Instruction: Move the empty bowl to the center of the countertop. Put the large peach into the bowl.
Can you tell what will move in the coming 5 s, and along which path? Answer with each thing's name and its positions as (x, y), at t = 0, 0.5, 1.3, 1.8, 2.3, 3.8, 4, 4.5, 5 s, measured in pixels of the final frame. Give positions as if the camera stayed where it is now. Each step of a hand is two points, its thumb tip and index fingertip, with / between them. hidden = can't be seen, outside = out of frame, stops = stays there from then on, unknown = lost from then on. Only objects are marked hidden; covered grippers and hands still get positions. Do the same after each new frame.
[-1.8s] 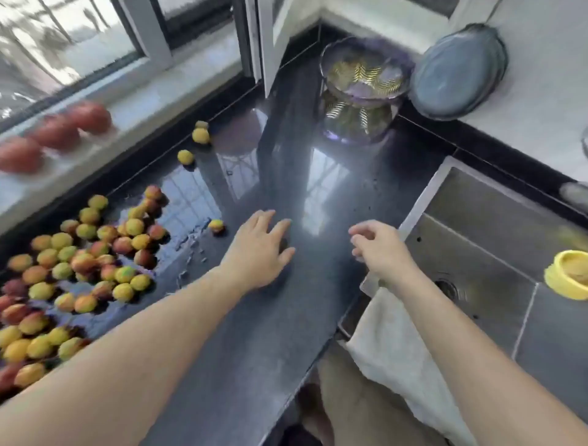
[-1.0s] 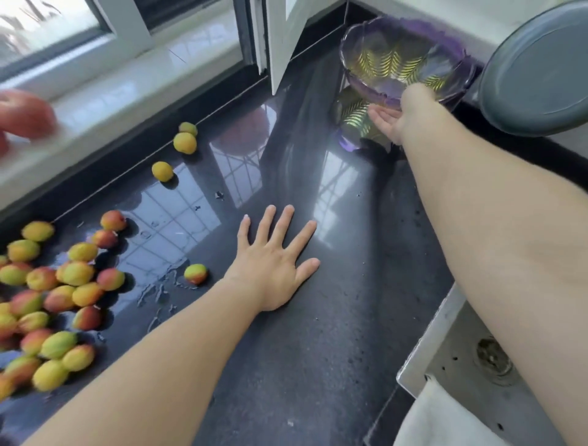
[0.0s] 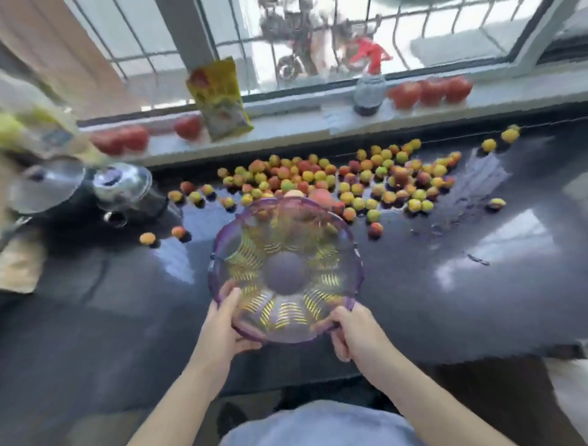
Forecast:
purple translucent bowl: (286, 269) (212, 300) (227, 291) (232, 295) (243, 298) (244, 296) (242, 297) stops
large pink peach: (294, 199) (294, 199) (294, 199) (294, 199) (294, 199) (292, 208) (291, 207) (251, 297) (255, 277)
small orange-and-green plum: (316, 265) (316, 265) (297, 254) (283, 245) (229, 295) (215, 327) stops
left hand: (238, 292)/(243, 281) (184, 352)/(185, 323) (182, 296)/(194, 293) (185, 285)/(197, 267) (182, 288)/(194, 271) (171, 280)/(186, 270) (172, 285)/(186, 269) (182, 291)/(187, 268) (182, 293)/(189, 270)
right hand: (339, 318)/(330, 312) (319, 291)/(315, 299) (311, 264)/(308, 259) (285, 248)/(281, 230) (236, 283)/(231, 276) (286, 222)/(289, 193) (288, 222)/(289, 186) (249, 309)/(239, 274) (248, 283)/(252, 252)

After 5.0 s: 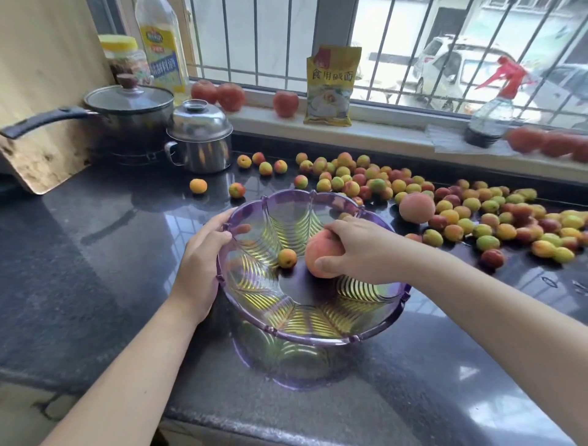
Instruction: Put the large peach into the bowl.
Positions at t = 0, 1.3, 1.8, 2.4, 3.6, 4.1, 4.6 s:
purple translucent bowl: (312, 268) (330, 254) (328, 254) (329, 254) (327, 256) stops
large pink peach: (325, 254) (334, 244) stops
large pink peach: (416, 208) (413, 207) (347, 215) (311, 269) (319, 278) stops
small orange-and-green plum: (287, 258) (287, 258) (287, 258) hidden (303, 241) (299, 254) (299, 254)
left hand: (226, 233)/(245, 210) (243, 223)/(258, 198) (242, 223)/(256, 198) (243, 225)/(256, 198) (242, 230)/(260, 198) (207, 198)/(220, 198) (198, 202)/(209, 207)
right hand: (313, 259)/(323, 229) (398, 217)/(413, 193) (341, 247)/(323, 188) (307, 305)/(293, 247) (302, 248)/(293, 238) (278, 180)/(279, 181) (231, 187)/(228, 187)

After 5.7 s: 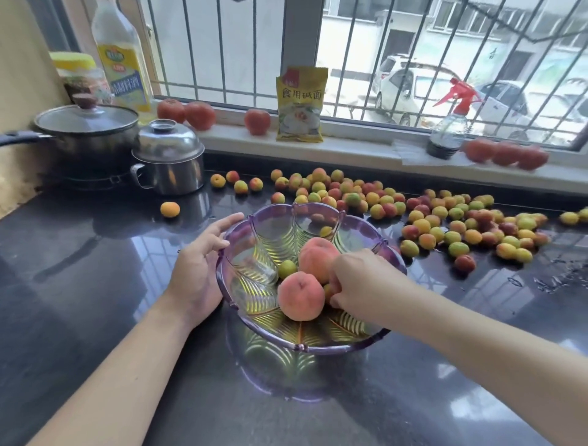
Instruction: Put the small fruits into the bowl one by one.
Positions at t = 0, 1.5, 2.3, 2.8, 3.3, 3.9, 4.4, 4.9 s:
purple translucent bowl: (311, 279) (314, 292) (315, 293) (315, 293) (294, 294) (286, 290) stops
small red-and-yellow plum: (329, 292) (315, 292) stops
small yellow-green plum: (410, 248) (379, 207) (308, 268) (260, 308) stops
small orange-red plum: (326, 232) (326, 232) (326, 232) (326, 232) (326, 232) (350, 209) (332, 232) (317, 276)
left hand: (223, 247)/(241, 223) (231, 242)/(247, 225) (232, 241)/(248, 226) (237, 245)/(248, 222) (214, 254)/(232, 223) (206, 249)/(225, 221) stops
right hand: (334, 292)/(339, 292) (373, 211)/(358, 195) (267, 308)/(262, 292) (361, 202)/(356, 206) (339, 235)/(332, 225) (347, 214)/(346, 202) (338, 234)/(320, 219) (327, 275)/(319, 270)

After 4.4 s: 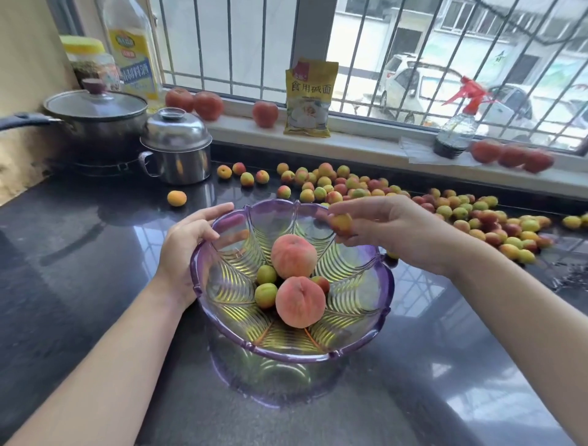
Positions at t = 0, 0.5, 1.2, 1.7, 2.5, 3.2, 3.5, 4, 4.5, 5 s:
purple translucent bowl: (292, 280) (293, 280) (291, 281) (292, 281) (292, 281) (291, 280) (296, 280) (296, 285) (181, 295) (183, 298)
small orange-red plum: (342, 223) (324, 268) (246, 237) stops
small yellow plum with red blush: (392, 250) (392, 250) (392, 250) (396, 247) (352, 273) (335, 301) (279, 234) stops
left hand: (213, 236)/(233, 211) (213, 237)/(231, 212) (214, 235)/(230, 211) (214, 237)/(231, 213) (215, 237)/(232, 213) (216, 235)/(234, 212) (217, 238)/(236, 211) (207, 232)/(230, 209) (88, 251)/(137, 224) (84, 248)/(137, 218)
right hand: (347, 227)/(329, 211) (332, 268)/(325, 262) (414, 234)/(405, 228) (386, 252)/(388, 234) (352, 283)/(329, 269) (340, 298)/(338, 288) (353, 257)/(350, 253) (371, 246)/(351, 213) (215, 203)/(207, 205) (174, 198)/(172, 197)

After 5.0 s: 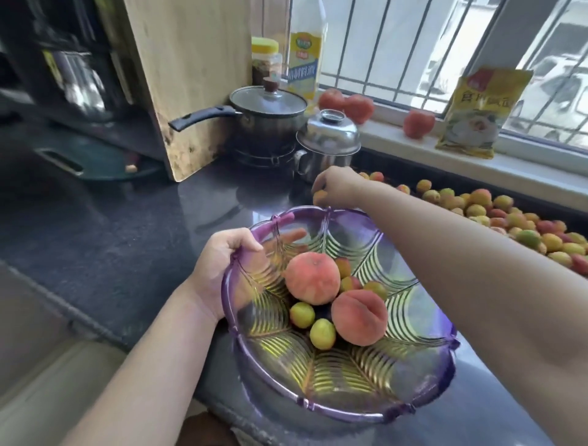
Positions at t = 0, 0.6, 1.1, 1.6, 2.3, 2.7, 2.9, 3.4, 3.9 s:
purple translucent bowl: (338, 313) (425, 295) (441, 299) (441, 300) (428, 296) (427, 296) (428, 296) (425, 295) (431, 298)
small orange plum: (321, 198) (484, 297) (412, 340) (403, 330) (406, 335) stops
small yellow-orange plum: hidden hidden hidden hidden hidden (521, 251) (539, 229) (470, 323) (424, 344)
left hand: (266, 241)/(304, 219) (349, 289)/(349, 237) (352, 272)/(349, 250) (355, 274)/(350, 252) (345, 262)/(344, 232) (337, 263)/(355, 240) (340, 262)/(357, 240) (336, 261)/(351, 240) (339, 260)/(357, 241)
right hand: (319, 199)/(315, 198) (482, 306)/(464, 288) (400, 345)/(427, 326) (388, 332)/(404, 306) (507, 263)/(519, 250) (505, 250)/(516, 251) (537, 229)/(536, 216) (478, 331)/(466, 310) (426, 346)/(411, 305)

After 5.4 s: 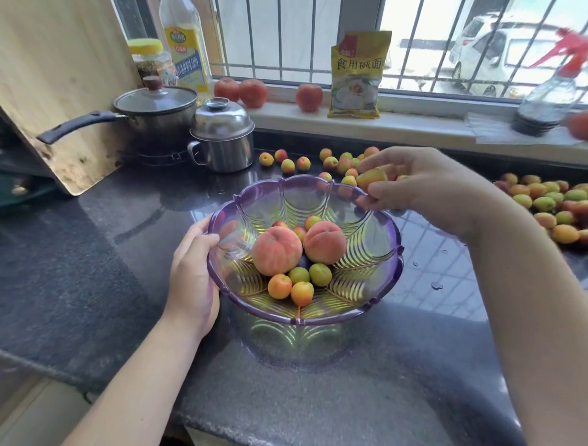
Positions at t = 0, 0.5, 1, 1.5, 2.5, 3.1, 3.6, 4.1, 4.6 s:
purple translucent bowl: (305, 249) (305, 250) (305, 249) (301, 251) (280, 242) stops
small yellow-and-red plum: (371, 179) (329, 278) (322, 289) (303, 281) stops
small green plum with pink blush: hidden hidden hidden hidden (362, 167) (319, 263) stops
left hand: (214, 234)/(228, 212) (213, 233)/(227, 212) (214, 235)/(228, 213) (209, 244)/(215, 219) (190, 240)/(198, 214) stops
right hand: (367, 192)/(358, 172) (325, 291)/(310, 271) (319, 300)/(328, 276) (383, 171)/(383, 181) (352, 182)/(347, 158) (323, 257)/(325, 248) (327, 251)/(327, 248) (359, 178)/(366, 185) (337, 198)/(335, 178)

